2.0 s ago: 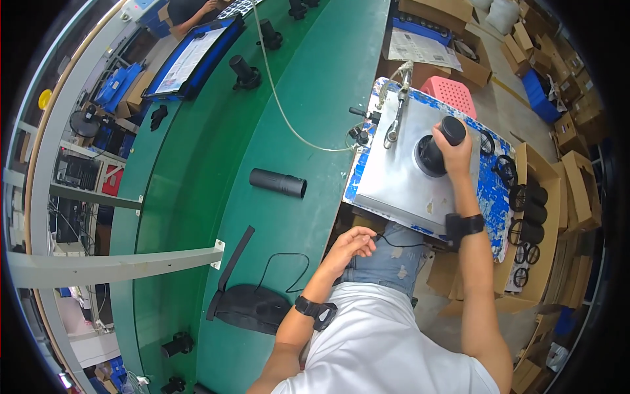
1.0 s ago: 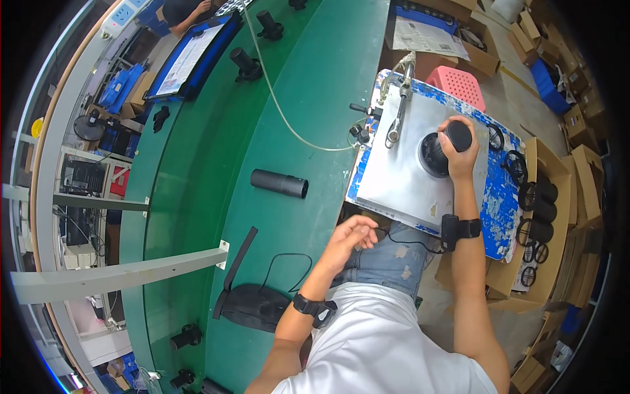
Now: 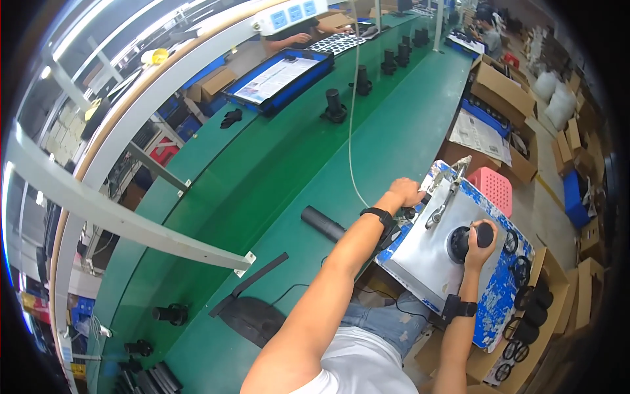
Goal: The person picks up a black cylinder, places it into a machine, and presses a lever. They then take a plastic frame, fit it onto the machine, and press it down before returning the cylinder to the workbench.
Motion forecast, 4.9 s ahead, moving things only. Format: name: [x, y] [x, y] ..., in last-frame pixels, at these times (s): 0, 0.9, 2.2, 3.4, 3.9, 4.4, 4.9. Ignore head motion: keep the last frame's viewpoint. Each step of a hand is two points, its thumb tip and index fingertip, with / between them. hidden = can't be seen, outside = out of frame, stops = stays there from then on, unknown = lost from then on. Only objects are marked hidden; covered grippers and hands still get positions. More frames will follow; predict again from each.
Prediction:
black cylinder with ring base: [472, 239] [245, 190] [295, 210] stops
round black plastic frame: hidden hidden [520, 268] [452, 280] [452, 286] [441, 276] [453, 256]
left hand: [425, 195]/[415, 193] [248, 181]/[228, 176] [319, 262]/[320, 248] [457, 281]/[458, 268] [431, 298]/[453, 295] [447, 273]/[445, 267] [460, 264]/[459, 246]
right hand: [472, 229]/[484, 222] [455, 308]/[455, 303] [498, 285]/[512, 276] [476, 312]/[475, 309] [471, 294]/[469, 274] [450, 294]/[460, 275] [463, 264]/[469, 256]

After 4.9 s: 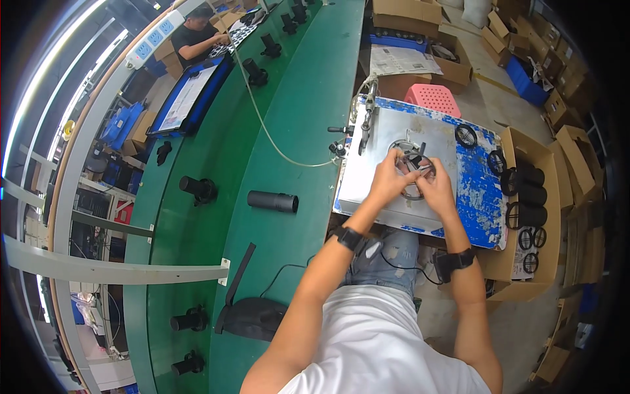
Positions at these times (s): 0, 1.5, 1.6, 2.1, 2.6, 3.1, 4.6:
round black plastic frame: [413, 176] [407, 157] [408, 155] [409, 159] [396, 155] [403, 151] [407, 155]
left hand: [414, 177]/[403, 161] [397, 156]/[397, 134] [405, 162]/[393, 136] [378, 180]/[377, 164] [333, 116]/[325, 124] [410, 170]/[410, 159] [415, 178]/[407, 170]
right hand: [417, 176]/[420, 165] [420, 157]/[417, 142] [422, 154]/[418, 138] [394, 167]/[418, 140] [389, 164]/[410, 136] [409, 154]/[414, 137] [423, 153]/[426, 147]

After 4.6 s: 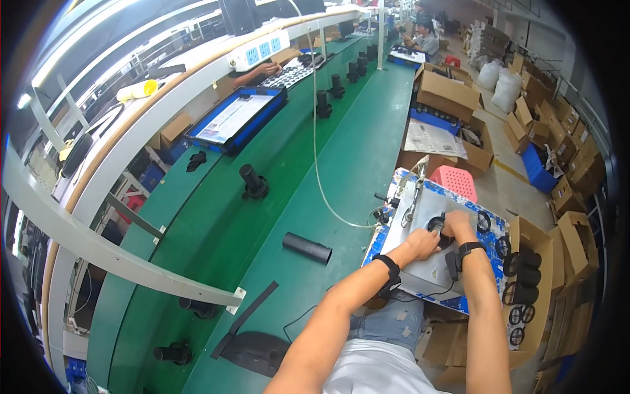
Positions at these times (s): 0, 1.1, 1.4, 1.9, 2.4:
black cylinder tube: [307, 248] [318, 243] [353, 264] [404, 295] [462, 230]
left hand: [442, 252]/[435, 244] [315, 249]/[307, 237] [350, 272]/[355, 259] [384, 276]/[383, 255] [402, 291]/[404, 282]
right hand: [451, 231]/[454, 226] [465, 233]/[465, 241] [406, 282]/[406, 262] [424, 300]/[411, 283] [469, 234]/[479, 216]

